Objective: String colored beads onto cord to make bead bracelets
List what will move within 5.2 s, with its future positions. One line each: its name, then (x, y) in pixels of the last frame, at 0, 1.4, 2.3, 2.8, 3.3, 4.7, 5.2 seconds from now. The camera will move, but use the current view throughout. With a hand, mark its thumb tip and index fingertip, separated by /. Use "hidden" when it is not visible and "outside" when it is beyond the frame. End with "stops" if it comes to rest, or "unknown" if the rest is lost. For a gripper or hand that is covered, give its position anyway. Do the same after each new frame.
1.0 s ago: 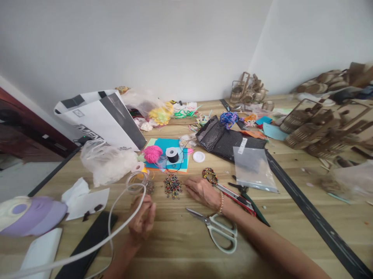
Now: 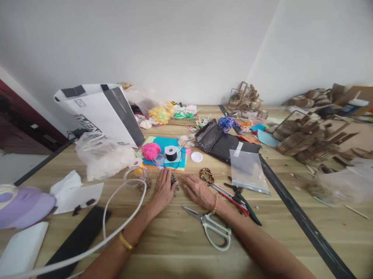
scissors with pale green handles: (210, 225) (206, 231) stops
left hand: (177, 182)/(172, 170) (177, 188)/(173, 201) (171, 196)/(165, 209) (170, 193)/(166, 206) (172, 192)/(168, 204) (183, 189)/(187, 189) (197, 175)/(196, 180)
right hand: (185, 186)/(179, 181) (214, 238)/(204, 230) (209, 174)/(206, 167) (211, 174)/(208, 173) (213, 176)/(211, 174) (194, 179)/(192, 179) (193, 193)/(186, 191)

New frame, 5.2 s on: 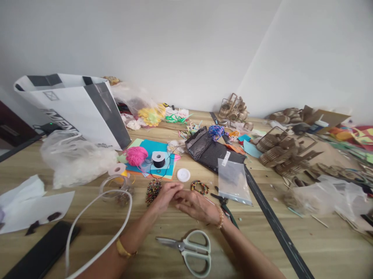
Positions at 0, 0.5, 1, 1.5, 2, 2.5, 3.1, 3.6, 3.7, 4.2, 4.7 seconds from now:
flat white spool of clear cord: (184, 175) (181, 179) (187, 174) (194, 165) (190, 165) (178, 176) (178, 175) (182, 175) (182, 175) (179, 180) (176, 179)
thin clear beading cord: hidden hidden hidden hidden hidden hidden (175, 186) (180, 186) (180, 188) (176, 195) (175, 198)
left hand: (184, 185)/(183, 190) (183, 188)/(180, 193) (178, 194)/(175, 199) (172, 226)/(166, 234) (168, 221)/(171, 204) (180, 186)/(181, 186) (175, 187)/(176, 190) (180, 188)/(180, 191) (180, 190)/(180, 194) (177, 195)/(177, 199) (175, 198)/(175, 203)
right hand: (179, 207)/(172, 203) (183, 184)/(179, 171) (189, 181)/(185, 167) (196, 171)/(192, 159) (193, 171)/(187, 158) (186, 181)/(174, 171) (179, 184)/(175, 170) (182, 179)/(181, 171) (181, 181)/(181, 168) (186, 182)/(177, 167) (178, 185)/(178, 185)

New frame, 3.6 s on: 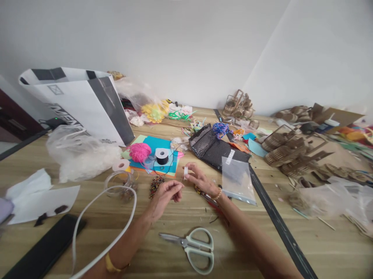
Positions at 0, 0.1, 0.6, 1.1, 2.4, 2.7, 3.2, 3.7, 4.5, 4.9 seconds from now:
flat white spool of clear cord: (186, 173) (185, 173) (182, 177) (180, 177) (184, 166) (184, 166) (186, 161) stops
thin clear beading cord: (184, 184) (184, 185) (180, 192) (178, 195) hidden hidden hidden hidden hidden hidden
left hand: (184, 186)/(183, 189) (184, 188)/(184, 191) (181, 193)/(181, 197) (179, 196)/(179, 200) (172, 201)/(172, 205) (174, 202)/(176, 208) (176, 213)/(179, 222) (173, 208)/(175, 216) (171, 210)/(172, 219) (161, 214)/(162, 221)
right hand: (185, 177)/(184, 168) (185, 179)/(184, 165) (189, 180)/(180, 164) (182, 182)/(182, 182) (193, 169)/(186, 166) (185, 173)/(181, 159) (187, 168)/(184, 158) (187, 170)/(184, 164) (190, 186)/(189, 188) (197, 181)/(196, 184)

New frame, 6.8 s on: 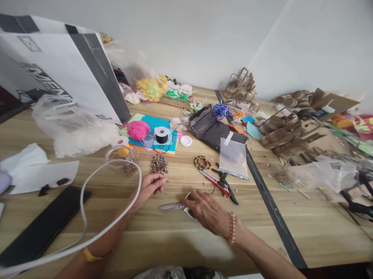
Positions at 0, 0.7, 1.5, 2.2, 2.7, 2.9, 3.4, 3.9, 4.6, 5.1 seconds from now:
scissors with pale green handles: (187, 208) (195, 204) (193, 210) (197, 216) stops
left hand: (168, 179)/(167, 183) (168, 179)/(166, 184) (167, 178)/(166, 183) (170, 185)/(167, 194) (167, 181)/(167, 187) (168, 182)/(167, 188) (166, 181)/(166, 187) (166, 180)/(165, 186) (163, 176)/(164, 181) (165, 178)/(167, 178)
right hand: (193, 207)/(184, 203) (200, 206)/(196, 202) (199, 214)/(194, 211) (177, 187)/(164, 179) (174, 182)/(172, 185) (176, 170)/(175, 171) (177, 167)/(176, 169) (216, 194)/(217, 201) (168, 176)/(165, 178) (164, 174)/(167, 172)

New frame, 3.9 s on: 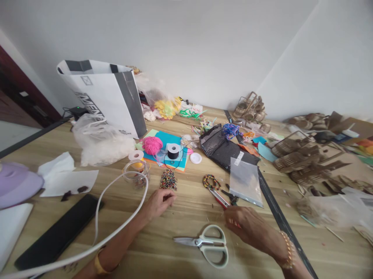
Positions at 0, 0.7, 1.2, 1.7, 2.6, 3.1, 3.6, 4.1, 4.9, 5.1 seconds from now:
thin clear beading cord: (177, 196) (174, 192) (176, 192) (175, 193) (179, 186) (180, 187) (181, 185) (179, 186) (177, 189) (177, 189)
left hand: (176, 198)/(174, 204) (172, 194)/(173, 198) (175, 195)/(176, 195) (172, 195)/(173, 199) (167, 189)/(170, 191) (170, 196)/(172, 198) (177, 184)/(174, 186) (177, 184)/(173, 186) stops
right hand: (227, 220)/(229, 229) (178, 194)/(175, 196) (175, 192)/(177, 190) (176, 195)/(177, 193) (180, 187)/(181, 190) (180, 189)/(181, 190) (182, 188)/(182, 190) (180, 190)/(181, 191) (178, 192)/(178, 194) (178, 192)/(178, 194)

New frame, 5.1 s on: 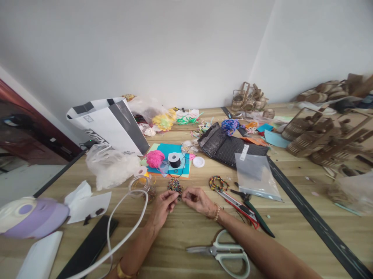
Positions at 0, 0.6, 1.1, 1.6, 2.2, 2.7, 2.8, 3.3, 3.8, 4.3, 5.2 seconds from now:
thin clear beading cord: (181, 197) (180, 197) (181, 197) (181, 197) (181, 198) (181, 199) (181, 199) (184, 192) (188, 191) (181, 196) (184, 192)
left hand: (180, 194)/(177, 197) (180, 195)/(178, 197) (181, 196)/(180, 197) (182, 196)/(179, 201) (181, 195)/(179, 203) (181, 196)/(179, 203) (180, 195)/(178, 202) (180, 196)/(179, 203) (184, 201)/(182, 207) (180, 196)/(179, 202) (181, 198)/(183, 200)
right hand: (183, 200)/(184, 202) (182, 201)/(183, 203) (182, 200)/(183, 201) (182, 200)/(183, 202) (182, 202)/(184, 204) (182, 203)/(184, 205) (182, 203)/(184, 205) (189, 185)/(190, 195) (191, 185)/(190, 187) (182, 200)/(182, 200) (186, 192)/(187, 194)

